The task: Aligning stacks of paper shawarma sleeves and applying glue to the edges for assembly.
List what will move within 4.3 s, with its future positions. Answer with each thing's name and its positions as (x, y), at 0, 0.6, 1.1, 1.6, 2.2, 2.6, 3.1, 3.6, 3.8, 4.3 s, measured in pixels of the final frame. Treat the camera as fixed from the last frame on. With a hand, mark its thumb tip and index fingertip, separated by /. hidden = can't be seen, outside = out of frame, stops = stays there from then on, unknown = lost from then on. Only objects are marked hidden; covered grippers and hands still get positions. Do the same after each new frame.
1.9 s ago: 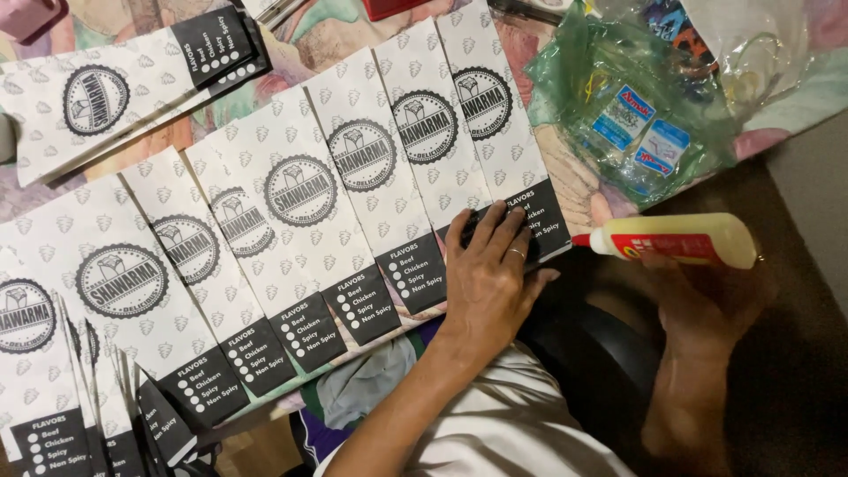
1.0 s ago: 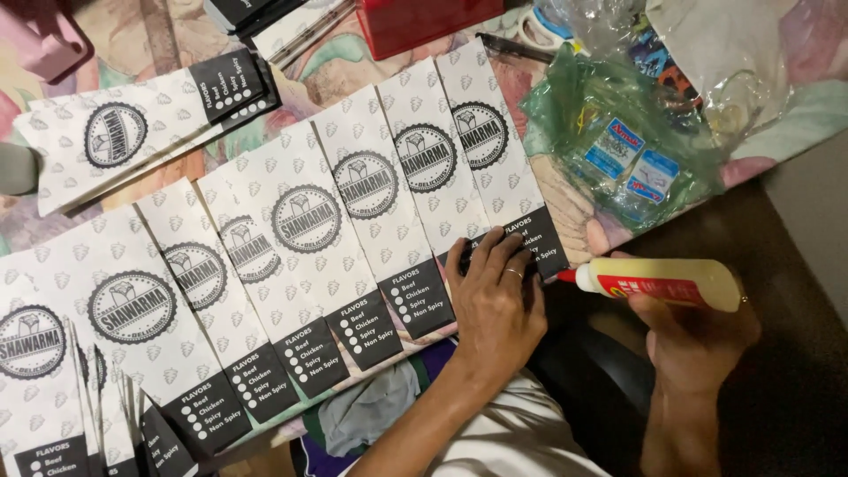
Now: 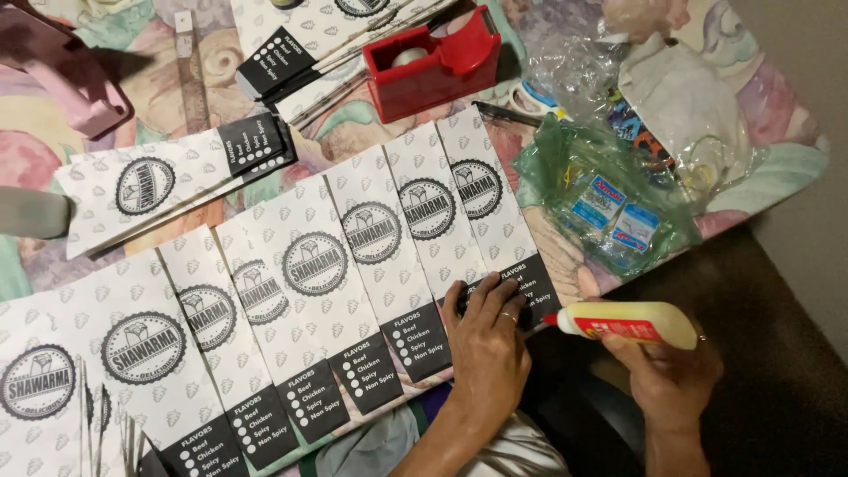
white glue bottle with red nozzle: (625, 323) (654, 312) (653, 325) (556, 341) (577, 342) (580, 332) (592, 338) (491, 368) (475, 373) (501, 365)
left hand: (508, 329)/(522, 296) (506, 325)/(522, 299) (470, 333)/(477, 330) (479, 354)/(472, 326) (477, 338)/(471, 330) (454, 356)/(470, 325) (400, 369)/(412, 360) (417, 383)/(414, 356) (425, 387)/(417, 365) (416, 369)/(415, 358)
right hand: (610, 329)/(632, 330) (630, 313)/(664, 347) (643, 337)/(681, 327) (535, 353)/(555, 332) (561, 358)/(623, 295) (556, 335)/(576, 307) (636, 334)/(608, 293) (469, 391)/(486, 357) (448, 394)/(467, 359) (483, 383)/(504, 358)

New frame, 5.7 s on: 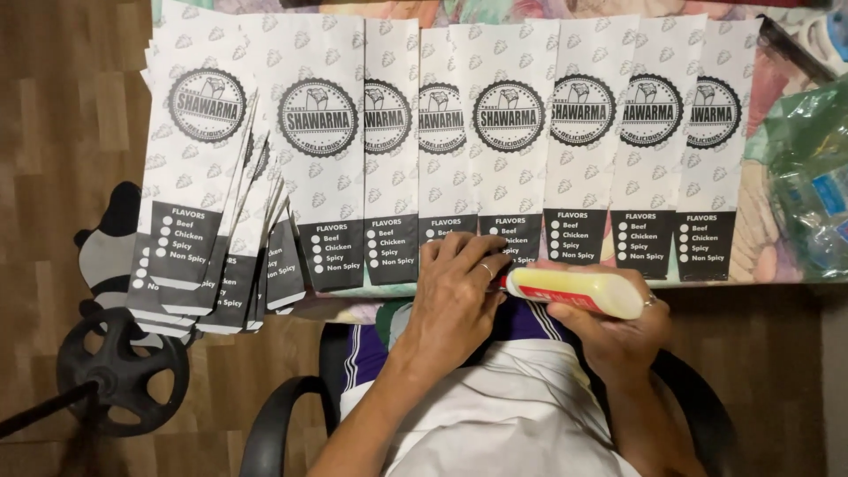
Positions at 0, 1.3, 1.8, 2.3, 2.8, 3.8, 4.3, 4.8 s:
white glue bottle with red nozzle: (575, 290) (651, 289) (541, 280) (535, 274) (518, 280) (476, 262) (494, 256) (442, 268)
left hand: (499, 293)/(507, 264) (469, 274)/(495, 258) (444, 292)/(437, 261) (440, 288)/(433, 262) (424, 276)/(436, 260) (375, 296)/(371, 268) (383, 282)/(368, 265) (356, 281)/(367, 260)
right hand: (542, 307)/(575, 280) (651, 293)/(666, 328) (511, 291)/(542, 268) (516, 284)/(543, 260) (493, 290)/(522, 263) (465, 282)/(489, 254) (477, 271)/(506, 244) (426, 290)/(451, 258)

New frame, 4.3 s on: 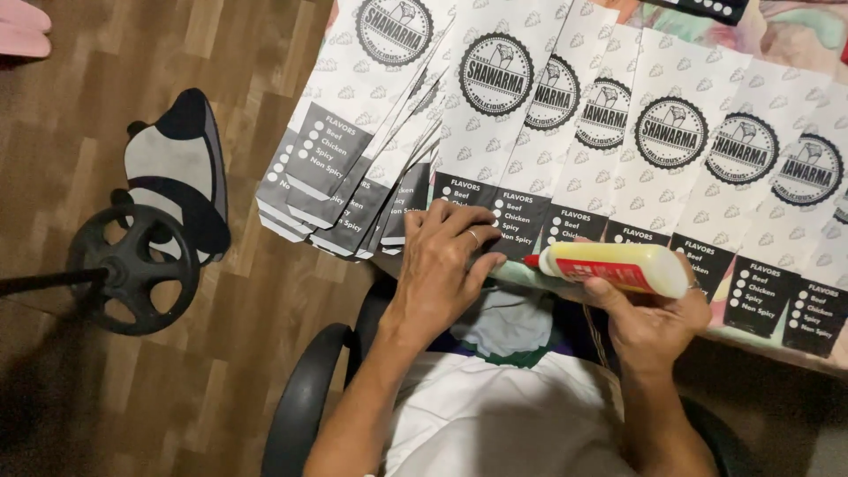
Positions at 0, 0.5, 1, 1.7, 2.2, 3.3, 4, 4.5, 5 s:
white glue bottle with red nozzle: (613, 266) (567, 261) (630, 266) (501, 233) (554, 248) (630, 225) outside outside outside
left hand: (503, 256)/(495, 236) (477, 248)/(499, 230) (452, 221)/(458, 211) (429, 265)/(438, 226) (442, 244)/(439, 229) (426, 245)/(454, 215) (811, 341)/(840, 331) outside (840, 360)/(835, 354)
right hand: (592, 275)/(629, 258) (544, 277)/(578, 254) (612, 275)/(641, 254) (482, 251)/(507, 225) (533, 269)/(567, 243) (617, 241)/(629, 221) outside outside outside

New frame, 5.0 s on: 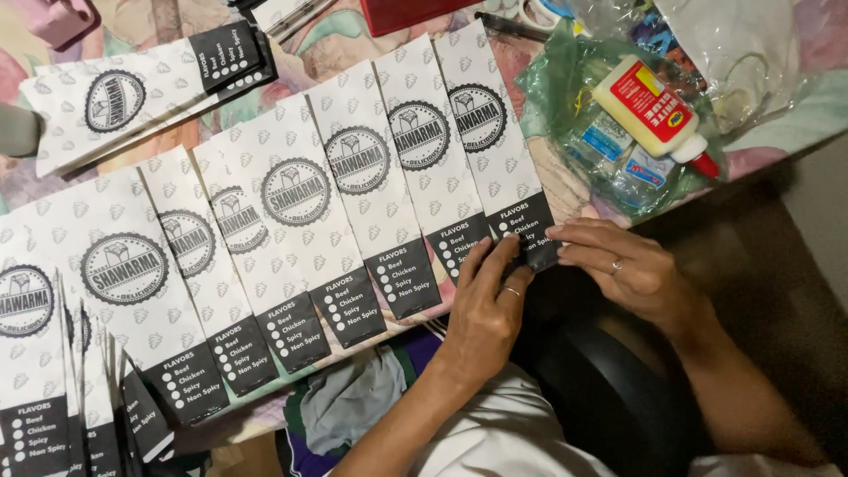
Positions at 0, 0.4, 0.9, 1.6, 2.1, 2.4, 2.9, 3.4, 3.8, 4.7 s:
left hand: (529, 268)/(523, 266) (524, 255)/(518, 264) (521, 266)/(513, 265) (519, 260)/(517, 250) (525, 248)/(523, 242) (513, 253)/(522, 246) (532, 249)/(535, 256) (522, 253)/(535, 249) (496, 278)/(504, 252) (466, 297)/(459, 295)
right hand: (557, 254)/(554, 253) (549, 247)/(555, 244) (539, 231)/(559, 228) (554, 231)/(559, 223) (550, 232)/(561, 224) (564, 230)/(572, 215) (554, 226)/(568, 210) (542, 234)/(560, 202) (562, 226)/(566, 219) (493, 280)/(488, 281)

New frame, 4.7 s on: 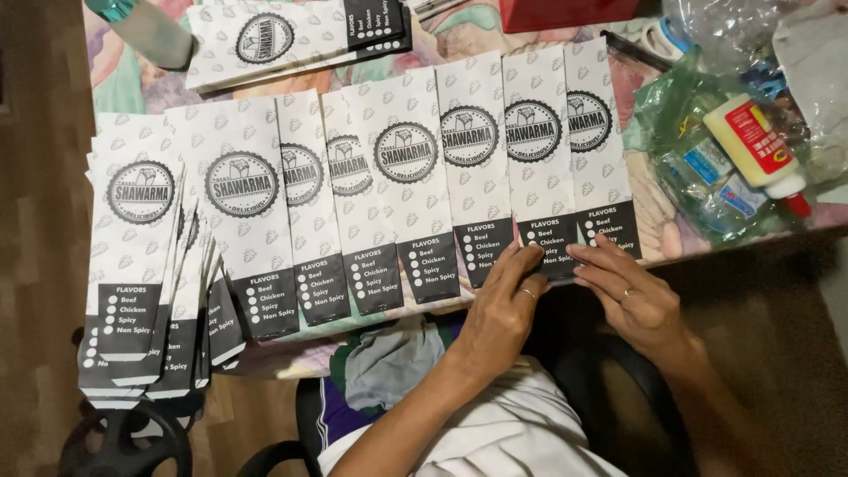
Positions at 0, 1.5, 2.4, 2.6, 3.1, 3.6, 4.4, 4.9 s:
left hand: (548, 281)/(540, 278) (522, 279)/(537, 265) (480, 294)/(476, 290) (481, 292)/(475, 291) (482, 281)/(478, 287) (478, 283)/(479, 274) (468, 293)/(479, 283) (417, 306)/(411, 294)
right hand: (573, 271)/(570, 270) (559, 256)/(572, 244) (505, 289)/(503, 281) (507, 286)/(506, 282) (503, 270)/(513, 274) (508, 272)/(514, 262) (508, 264)/(509, 262) (438, 304)/(434, 291)

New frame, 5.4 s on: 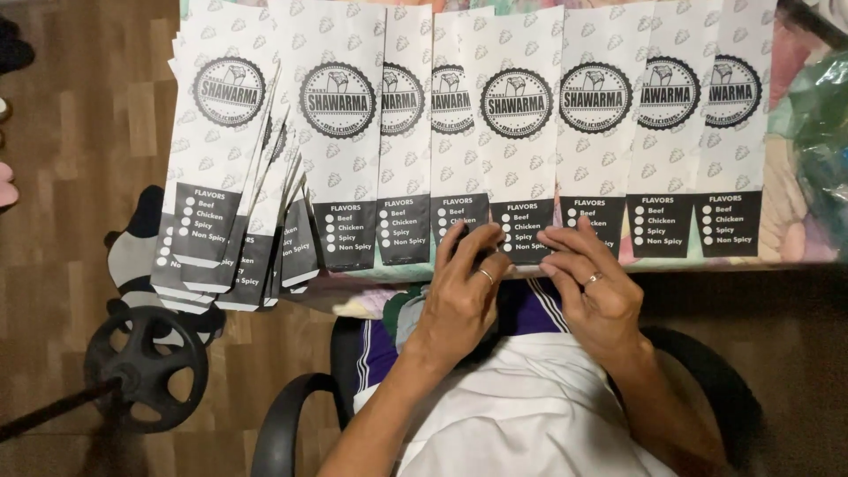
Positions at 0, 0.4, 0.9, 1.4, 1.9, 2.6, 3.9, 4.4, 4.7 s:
left hand: (511, 263)/(504, 261) (511, 257)/(502, 261) (540, 255)/(509, 247) (483, 273)/(499, 261) (447, 277)/(445, 261) (447, 257)/(437, 264) (415, 277)/(424, 266) (375, 276)/(376, 256) (378, 276)/(376, 270)
right hand: (543, 257)/(542, 259) (533, 248)/(551, 250) (538, 247)/(546, 243) (546, 249)/(548, 244) (467, 271)/(468, 260) (470, 255)/(482, 263) (481, 257)/(476, 255) (404, 273)/(406, 263) (404, 272)/(408, 270)

